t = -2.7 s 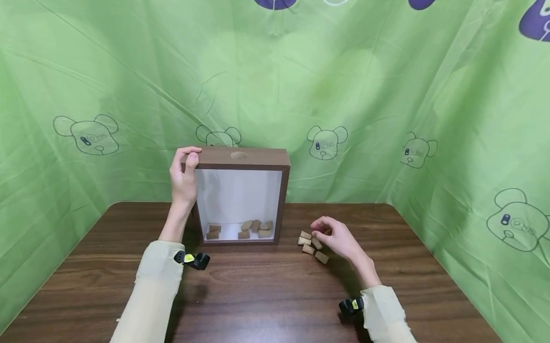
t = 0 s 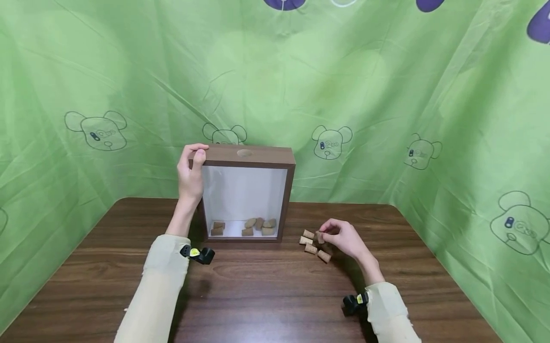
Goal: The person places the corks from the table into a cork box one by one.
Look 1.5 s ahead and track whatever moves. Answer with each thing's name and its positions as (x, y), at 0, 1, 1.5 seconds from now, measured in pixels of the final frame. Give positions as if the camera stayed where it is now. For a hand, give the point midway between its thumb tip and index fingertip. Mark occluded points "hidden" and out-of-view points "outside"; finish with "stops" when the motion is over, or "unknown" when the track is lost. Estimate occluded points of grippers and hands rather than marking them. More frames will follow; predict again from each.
tan wine cork: (320, 237) (312, 187) (291, 174)
right hand: (320, 236) (314, 188) (293, 174)

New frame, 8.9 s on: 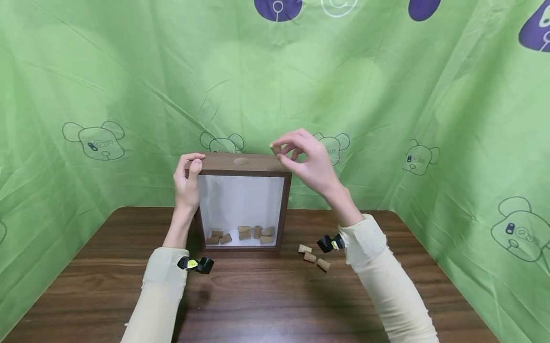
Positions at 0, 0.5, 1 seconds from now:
tan wine cork: (276, 150) (246, 152) (239, 159)
right hand: (275, 151) (245, 153) (240, 158)

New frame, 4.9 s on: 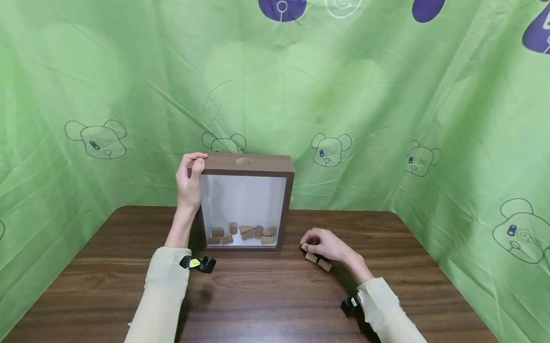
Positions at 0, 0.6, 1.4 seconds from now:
tan wine cork: (306, 248) (307, 235) (307, 228)
right hand: (302, 248) (304, 235) (306, 226)

